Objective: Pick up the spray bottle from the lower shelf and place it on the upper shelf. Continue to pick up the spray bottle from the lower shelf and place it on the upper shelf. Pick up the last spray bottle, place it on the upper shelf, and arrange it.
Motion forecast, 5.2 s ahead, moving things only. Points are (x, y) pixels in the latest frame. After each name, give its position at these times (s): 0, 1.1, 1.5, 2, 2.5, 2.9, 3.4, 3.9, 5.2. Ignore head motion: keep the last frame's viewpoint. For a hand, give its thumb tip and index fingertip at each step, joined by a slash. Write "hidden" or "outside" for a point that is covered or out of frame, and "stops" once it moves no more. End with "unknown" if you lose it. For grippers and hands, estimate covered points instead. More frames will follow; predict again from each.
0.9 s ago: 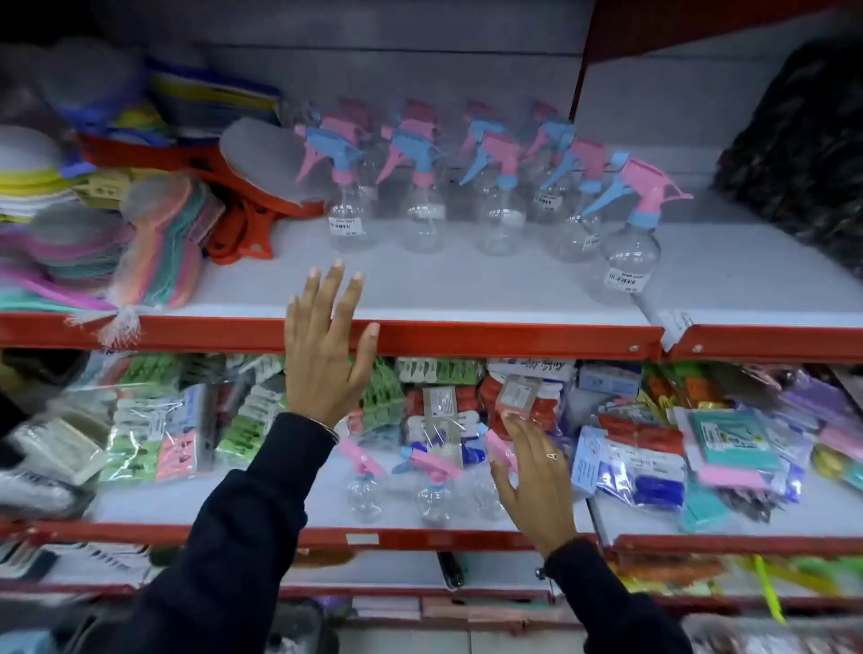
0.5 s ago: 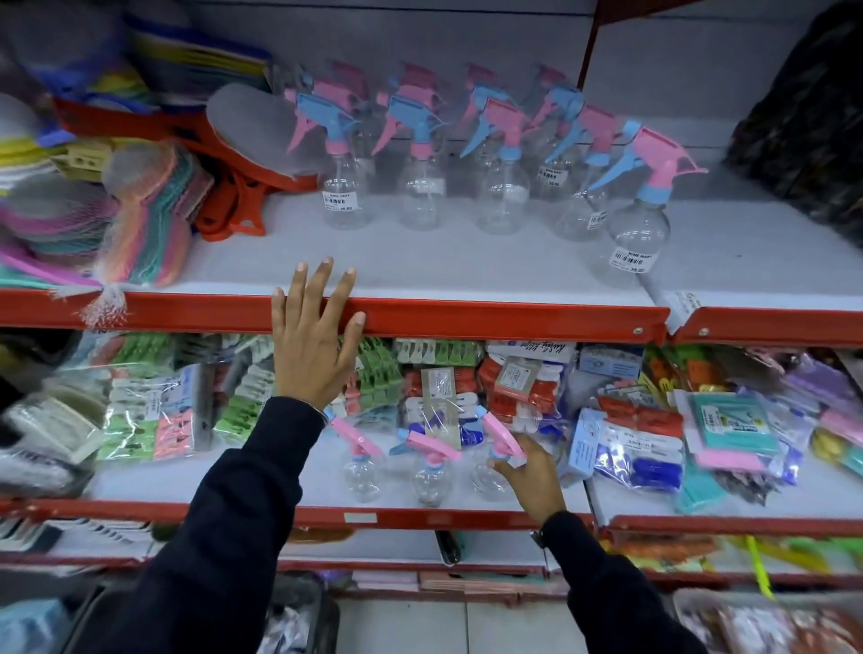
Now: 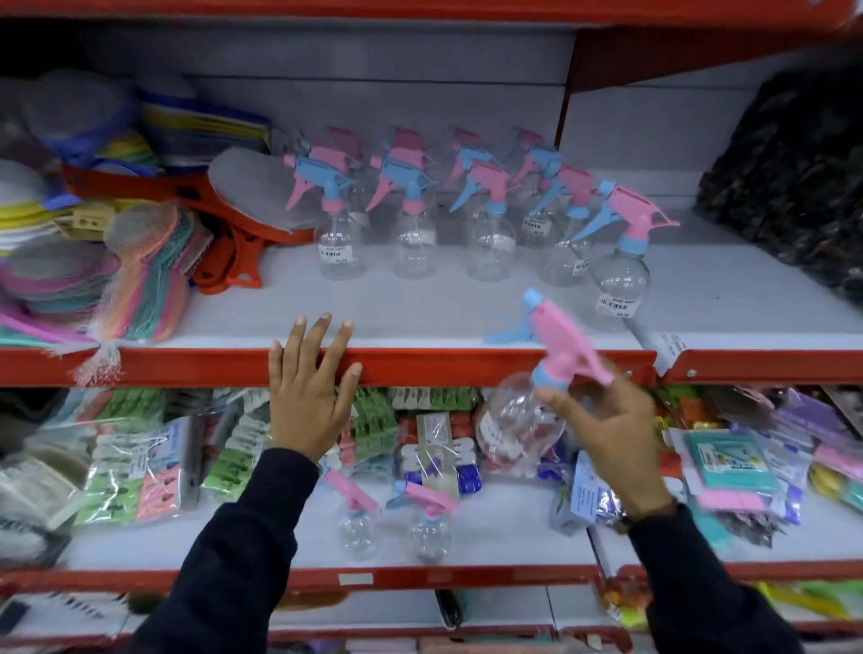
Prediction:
clear spray bottle with pink head and blue trigger: (538, 392) (502, 266) stops
clear spray bottle with pink head and blue trigger: (430, 525) (430, 525) (430, 525) (428, 519) (422, 333) (396, 259) (396, 260) (349, 251) (349, 251)
clear spray bottle with pink head and blue trigger: (356, 521) (356, 521) (356, 521) (356, 521) (356, 521) (356, 521) (356, 521) (356, 521) (299, 252)
left hand: (355, 360)/(344, 322) (355, 360)/(347, 325) (305, 361)/(294, 322) (304, 361)/(295, 321) (304, 359)/(297, 323) (303, 359)/(298, 326) (303, 360)/(300, 323) (239, 363)/(227, 324) (237, 362)/(231, 324)
right hand: (533, 397)/(553, 360) (508, 248)/(517, 234) (439, 442)/(443, 417) (423, 525)/(434, 499) (426, 324)/(455, 301) (392, 241)/(419, 238) (401, 243)/(420, 236) (332, 433)/(345, 412) (287, 231)/(314, 224)

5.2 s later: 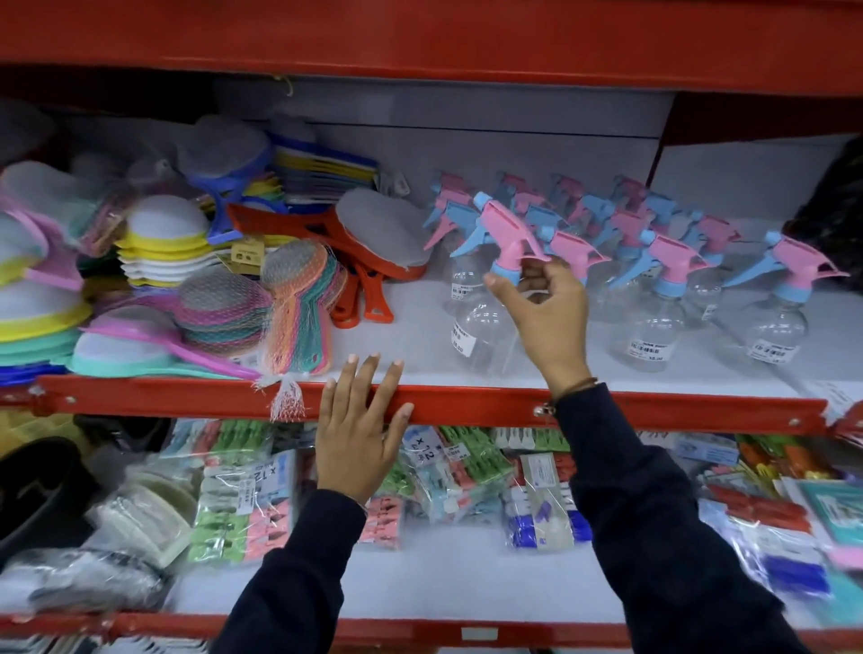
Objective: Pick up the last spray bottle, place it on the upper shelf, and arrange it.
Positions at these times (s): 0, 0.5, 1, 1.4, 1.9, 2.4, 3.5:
clear spray bottle with pink head and blue trigger: (572, 270) (572, 270) (572, 270) (572, 270) (574, 303) (583, 304) (562, 309)
clear spray bottle with pink head and blue trigger: (494, 294) (467, 301) stops
left hand: (406, 399)/(393, 360) (405, 401)/(394, 364) (436, 350)/(422, 306) (438, 346)/(431, 300) (553, 347)/(532, 300) (602, 335)/(593, 295) (784, 347)/(736, 301)
right hand: (487, 273)/(509, 267) (464, 286)/(484, 276) (509, 303)/(492, 310) (519, 302)/(501, 338) (623, 292)/(583, 314) (733, 311)/(691, 298) outside/(803, 319)

